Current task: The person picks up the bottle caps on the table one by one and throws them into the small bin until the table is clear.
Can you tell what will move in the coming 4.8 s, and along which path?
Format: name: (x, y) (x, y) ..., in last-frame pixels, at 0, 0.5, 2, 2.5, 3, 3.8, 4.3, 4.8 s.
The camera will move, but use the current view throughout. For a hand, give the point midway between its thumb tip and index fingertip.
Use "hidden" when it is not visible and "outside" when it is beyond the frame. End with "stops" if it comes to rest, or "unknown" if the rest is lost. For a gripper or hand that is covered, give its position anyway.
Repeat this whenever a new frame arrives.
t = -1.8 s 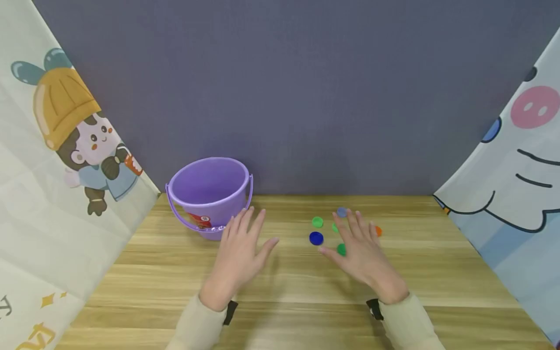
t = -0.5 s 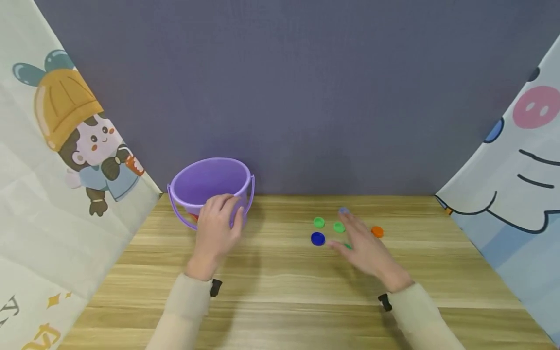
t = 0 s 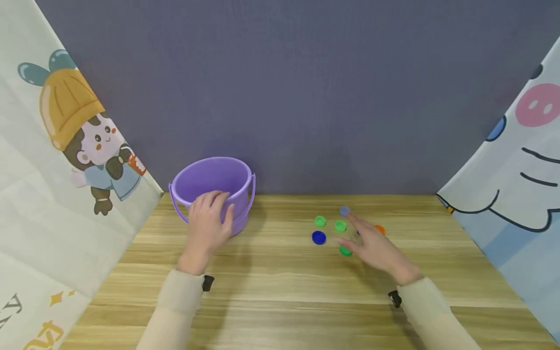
purple plastic bucket: (213, 196) (213, 196) (208, 200) (209, 201) (213, 203) (231, 198) (234, 198) (235, 203)
dark green bottle cap: (346, 250) (346, 250) (342, 258) (345, 256) (343, 256) (350, 233) (351, 230) (346, 231)
left hand: (231, 201) (228, 203) (216, 208) (216, 208) (219, 212) (236, 208) (238, 210) (238, 216)
right hand: (347, 227) (349, 237) (347, 266) (349, 262) (346, 260) (350, 241) (351, 234) (348, 235)

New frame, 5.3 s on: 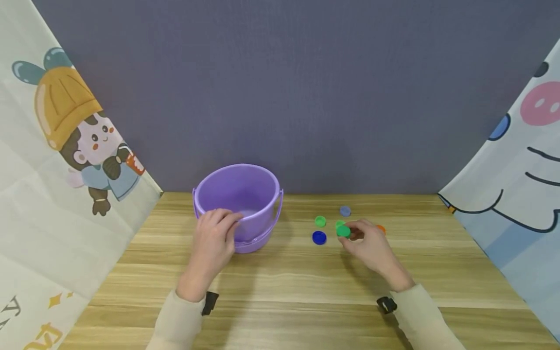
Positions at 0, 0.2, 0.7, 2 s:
purple plastic bucket: (238, 206) (240, 208) (249, 210) (262, 217)
left hand: (241, 221) (243, 223) (250, 227) (263, 239)
right hand: (346, 235) (346, 235) (343, 232) (337, 226)

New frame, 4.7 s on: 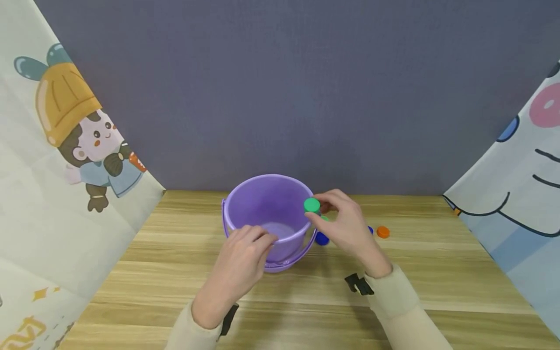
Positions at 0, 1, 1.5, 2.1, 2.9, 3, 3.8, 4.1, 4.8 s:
purple plastic bucket: (270, 221) (258, 232) (259, 231) (257, 231) (262, 225) (262, 225) (260, 230) (260, 229) (255, 227)
dark green bottle cap: (312, 205) (293, 213) hidden hidden hidden hidden hidden hidden hidden
left hand: (277, 244) (263, 257) (263, 256) (262, 256) (266, 248) (266, 248) (264, 254) (264, 253) (258, 250)
right hand: (313, 210) (294, 217) (297, 216) (308, 215) (318, 211) (319, 211) (321, 222) (320, 226) (313, 235)

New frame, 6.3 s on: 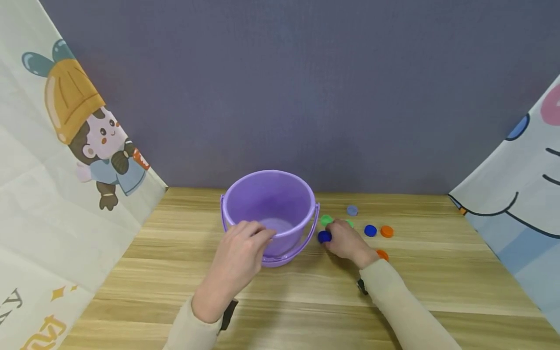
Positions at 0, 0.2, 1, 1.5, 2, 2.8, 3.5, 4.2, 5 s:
dark blue bottle cap: (325, 236) (325, 235) (325, 234) (328, 226) (328, 224) (335, 210) (338, 201) (332, 199) (323, 201)
left hand: (274, 239) (273, 239) (274, 239) (278, 234) (275, 238) (276, 238) (287, 230) (287, 231) (283, 237)
right hand: (329, 241) (329, 239) (329, 237) (330, 228) (331, 225) (338, 212) (340, 204) (334, 201) (326, 202)

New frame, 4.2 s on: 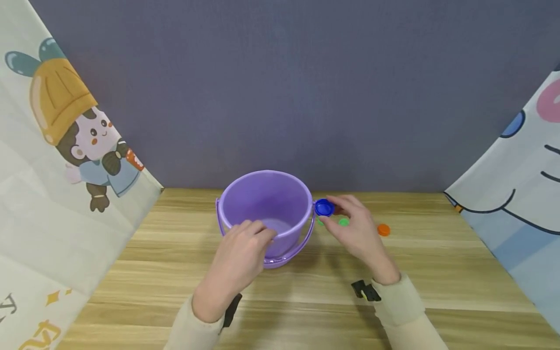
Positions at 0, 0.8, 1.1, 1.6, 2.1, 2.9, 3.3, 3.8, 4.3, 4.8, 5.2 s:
dark blue bottle cap: (324, 208) (313, 210) (308, 210) (301, 208) (296, 206) (290, 206) (288, 206) (287, 213) (281, 232) stops
right hand: (327, 209) (317, 211) (311, 211) (304, 210) (301, 207) (294, 206) (292, 206) (292, 206) (299, 205) (313, 207) (326, 212)

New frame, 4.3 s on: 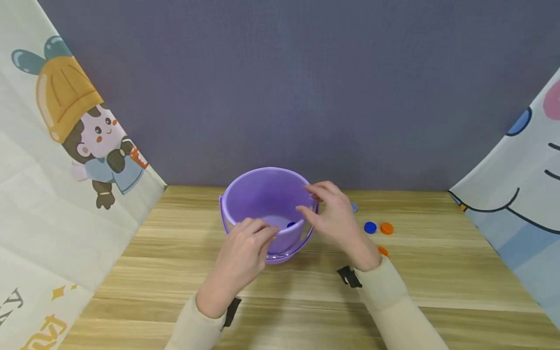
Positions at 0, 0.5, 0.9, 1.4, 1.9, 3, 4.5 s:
right hand: (304, 199) (318, 201) (331, 206) (340, 211) (350, 217) (378, 234) (386, 257)

